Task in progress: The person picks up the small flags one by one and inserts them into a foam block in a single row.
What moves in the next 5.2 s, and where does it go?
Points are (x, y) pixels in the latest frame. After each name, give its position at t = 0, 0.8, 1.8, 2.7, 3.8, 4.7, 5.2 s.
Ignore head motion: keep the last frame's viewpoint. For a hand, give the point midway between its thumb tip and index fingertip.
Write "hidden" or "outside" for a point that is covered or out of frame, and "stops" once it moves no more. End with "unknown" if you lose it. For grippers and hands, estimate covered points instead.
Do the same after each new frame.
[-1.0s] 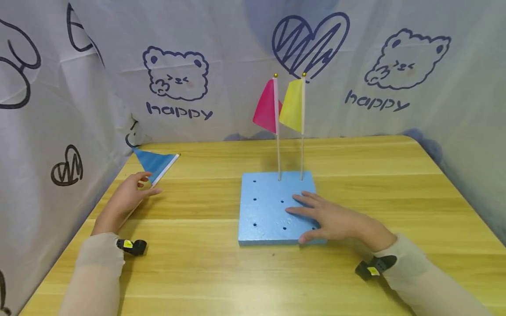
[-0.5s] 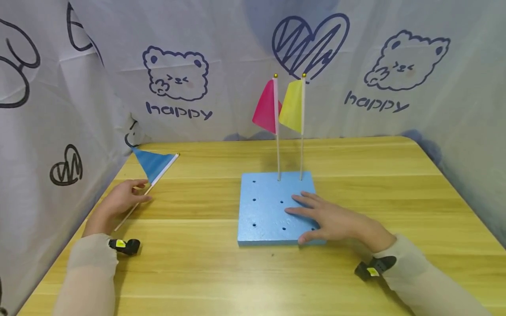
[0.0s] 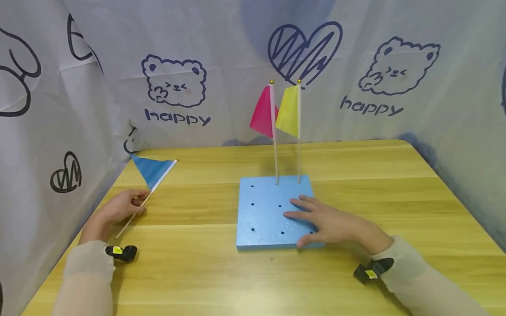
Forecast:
small blue triangular flag: (154, 174) (154, 174) (161, 165) (170, 143) (206, 117) (226, 108) (230, 112)
left hand: (154, 199) (151, 200) (154, 189) (163, 175) (202, 154) (234, 143) (240, 144)

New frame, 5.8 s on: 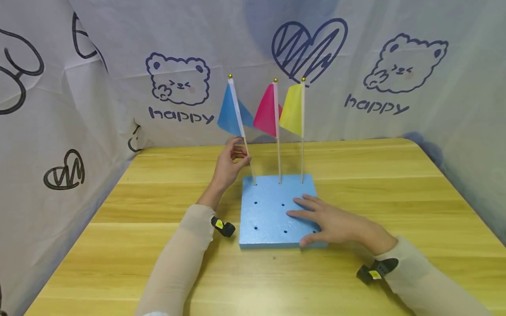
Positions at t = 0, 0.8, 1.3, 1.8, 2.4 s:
left hand: (247, 149) (251, 155) (254, 157) (254, 158) (248, 163)

